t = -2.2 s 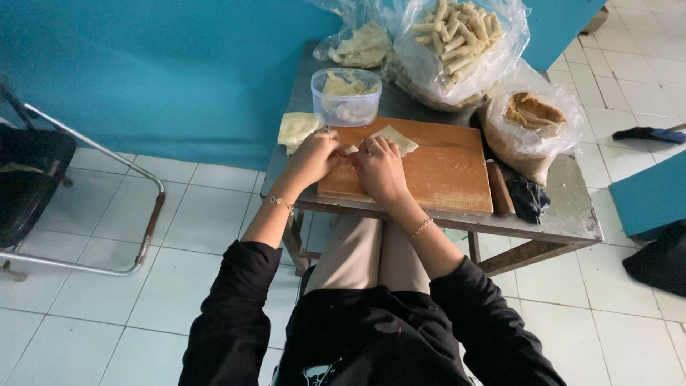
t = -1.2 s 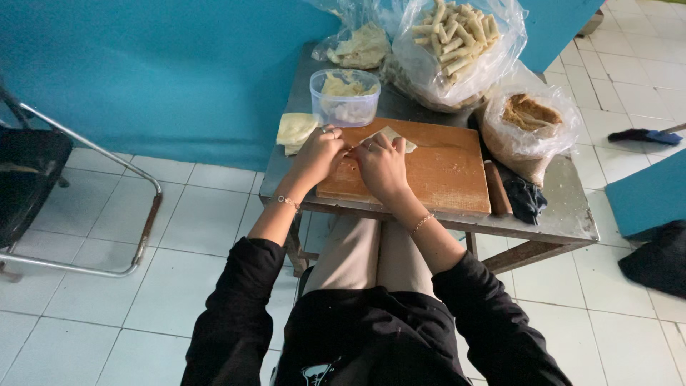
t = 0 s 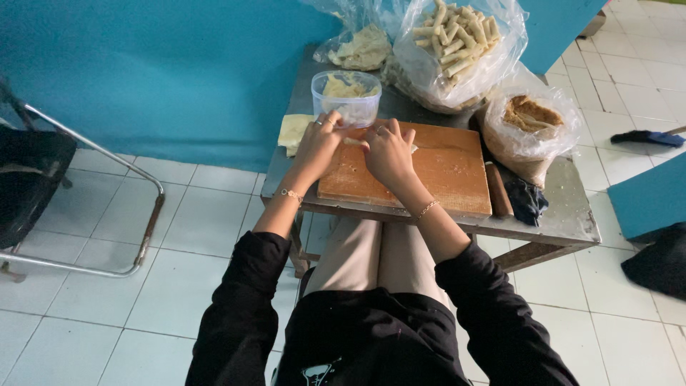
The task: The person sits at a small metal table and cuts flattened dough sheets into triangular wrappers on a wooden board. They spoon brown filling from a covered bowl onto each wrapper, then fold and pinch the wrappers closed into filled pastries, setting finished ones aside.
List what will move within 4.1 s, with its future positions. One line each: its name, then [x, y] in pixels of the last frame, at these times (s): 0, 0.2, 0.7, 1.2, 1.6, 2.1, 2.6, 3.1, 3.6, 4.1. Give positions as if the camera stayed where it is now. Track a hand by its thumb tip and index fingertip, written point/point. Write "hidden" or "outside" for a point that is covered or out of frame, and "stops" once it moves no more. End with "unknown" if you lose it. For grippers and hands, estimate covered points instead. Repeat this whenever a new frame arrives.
small rolled pastry: [357, 142] [381, 128] [459, 83] hidden hidden hidden hidden hidden hidden hidden
left hand: [338, 139]/[359, 126] [328, 134]/[339, 119] [375, 141]/[355, 125] [370, 136]/[369, 134] [385, 131]/[391, 121] [381, 153]/[396, 126] [383, 146]/[392, 133] [395, 142]/[398, 137] [386, 137]/[395, 132] [380, 142]/[394, 125]
right hand: [365, 148]/[364, 138] [389, 133]/[382, 120] [460, 91]/[459, 77] [405, 144]/[413, 141] [400, 142]/[399, 126] [397, 149]/[398, 112] [394, 152]/[393, 112] [391, 142]/[387, 134] [396, 142]/[391, 131] [388, 147]/[387, 137]

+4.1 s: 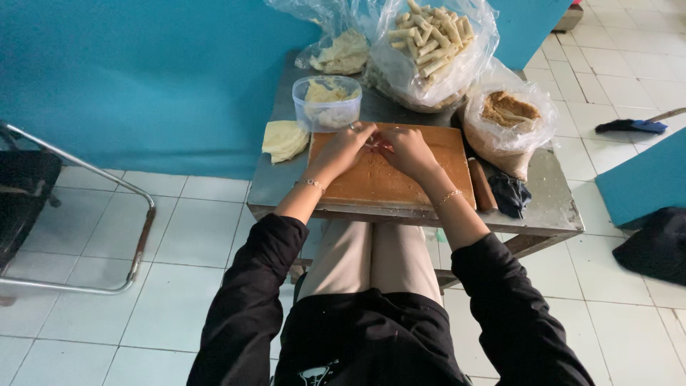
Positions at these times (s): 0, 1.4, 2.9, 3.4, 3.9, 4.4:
dough wrapper with brown filling: [373, 144] [376, 143] [372, 133] [372, 127] [369, 132] [379, 133]
left hand: [366, 143]/[379, 126] [378, 145]/[375, 140] [367, 137]/[365, 134] [361, 132]/[361, 131] [330, 156]/[337, 138] [329, 176]/[332, 162]
right hand: [375, 148]/[373, 138] [377, 148]/[372, 139] [379, 136]/[370, 132] [382, 136]/[368, 126] [378, 143]/[367, 132] [390, 147]/[381, 126]

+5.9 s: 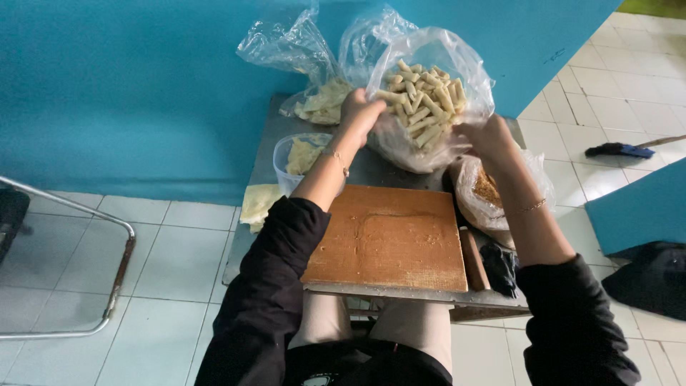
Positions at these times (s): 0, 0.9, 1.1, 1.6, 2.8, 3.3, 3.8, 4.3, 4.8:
large clear bag of rolled pastries: [426, 105] [433, 96] [436, 95] [429, 97] stops
stack of pale dough wrappers: [260, 204] [260, 204] [260, 204] [260, 204] [274, 196] [274, 196] [344, 260] [390, 267] [374, 265]
left hand: [389, 96]/[389, 90] [430, 119]/[355, 75] [442, 151]/[373, 95] [413, 148]/[359, 91] [282, 203]/[269, 172] [260, 181]/[263, 177] [331, 260]/[332, 242] [371, 274]/[377, 257] [368, 273]/[368, 269]
right hand: [455, 124]/[456, 128] [498, 56]/[497, 37] [499, 67]/[492, 64] [477, 211]/[470, 190] [446, 262]/[460, 260] [447, 261]/[461, 259] [422, 263]/[419, 253] [398, 265]/[415, 247] [380, 284]/[389, 257]

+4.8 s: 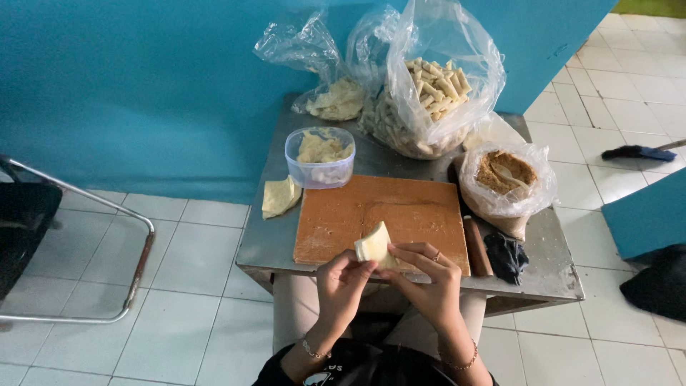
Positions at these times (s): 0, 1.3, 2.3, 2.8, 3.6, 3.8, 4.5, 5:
stack of pale dough wrappers: [376, 247] [347, 287] [309, 283] [301, 278] [341, 270] [354, 259] [363, 253] [364, 251]
thin triangular dough wrapper: hidden [378, 276] [417, 220] [416, 248] [417, 246] [420, 243] [427, 243] [427, 243]
left hand: [374, 263]/[374, 260] [342, 267]/[345, 262] [307, 270]/[305, 265] [298, 265]/[295, 265] [331, 260]/[337, 253] [343, 257]/[345, 251] [364, 267]/[363, 257] [371, 274]/[366, 261]
right hand: [385, 273]/[394, 246] [402, 258]/[382, 253] [421, 236]/[417, 220] [449, 266]/[443, 249] [431, 248]/[440, 239] [423, 253]/[430, 241] [378, 276]/[374, 263] [381, 271]/[382, 257]

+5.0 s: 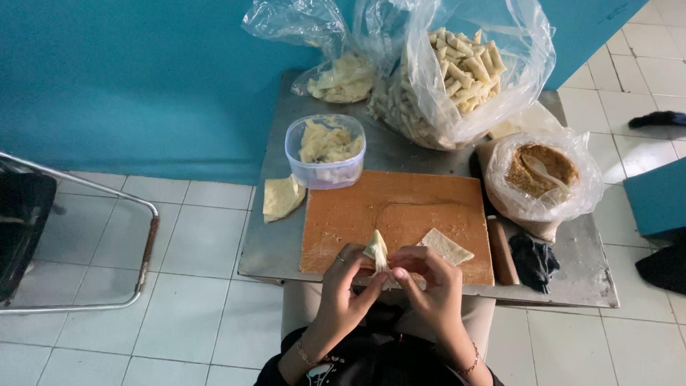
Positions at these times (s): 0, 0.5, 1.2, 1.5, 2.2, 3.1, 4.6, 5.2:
stack of pale dough wrappers: [377, 252] [379, 253] [357, 255] [290, 228] [290, 210] stops
thin triangular dough wrapper: hidden hidden [402, 244] [447, 236] [399, 247] [396, 248] [415, 255] [371, 250]
thin triangular dough wrapper: hidden hidden hidden hidden hidden hidden [335, 252] [321, 244]
left hand: [384, 275]/[379, 261] [385, 280]/[379, 272] [336, 258]/[346, 251] [265, 235]/[269, 224] [386, 269]/[389, 252] [384, 273]/[390, 258] [301, 243]/[312, 242] [325, 242]/[313, 239]
right hand: [394, 269]/[396, 255] [395, 270]/[394, 265] [431, 242]/[417, 237] [477, 243]/[459, 223] [397, 269]/[399, 264] [393, 276]/[398, 263] [464, 251]/[449, 240] [382, 249]/[384, 233]

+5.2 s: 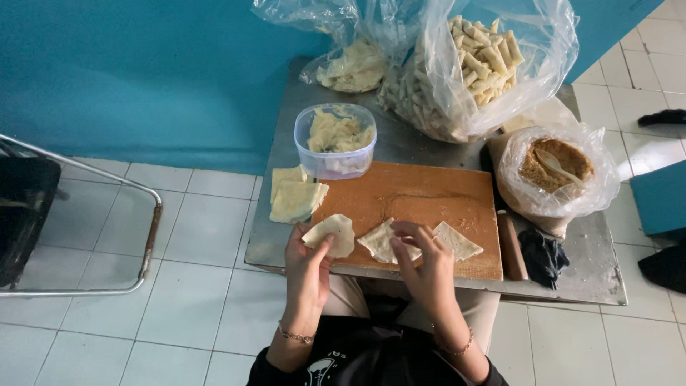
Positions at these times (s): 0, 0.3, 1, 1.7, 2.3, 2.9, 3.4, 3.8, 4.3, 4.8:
stack of pale dough wrappers: [298, 200] [298, 200] [299, 199] [334, 218] [374, 240] [379, 240] [379, 245] [381, 260] [358, 242] [378, 247]
thin triangular dough wrapper: [384, 242] [398, 231] stops
thin triangular dough wrapper: [331, 235] [347, 217] stops
thin triangular dough wrapper: hidden hidden hidden hidden hidden hidden hidden [415, 240] [472, 183] [450, 204]
left hand: [330, 234]/[318, 230] [345, 221]/[324, 200] [289, 212]/[270, 201] [321, 227]/[312, 219] [378, 257]/[365, 220] [379, 258]/[375, 235] [372, 248]/[364, 226] [360, 255]/[343, 238] [336, 244]/[321, 226] [371, 253]/[358, 229]
right hand: [387, 242]/[390, 226] [373, 223]/[372, 211] [404, 226]/[404, 217] [363, 252]/[365, 237] [389, 251]/[390, 248] [388, 250]/[387, 242] [398, 240]/[395, 239] [440, 228]/[425, 218] [467, 195]/[469, 195] [386, 271]/[390, 247]

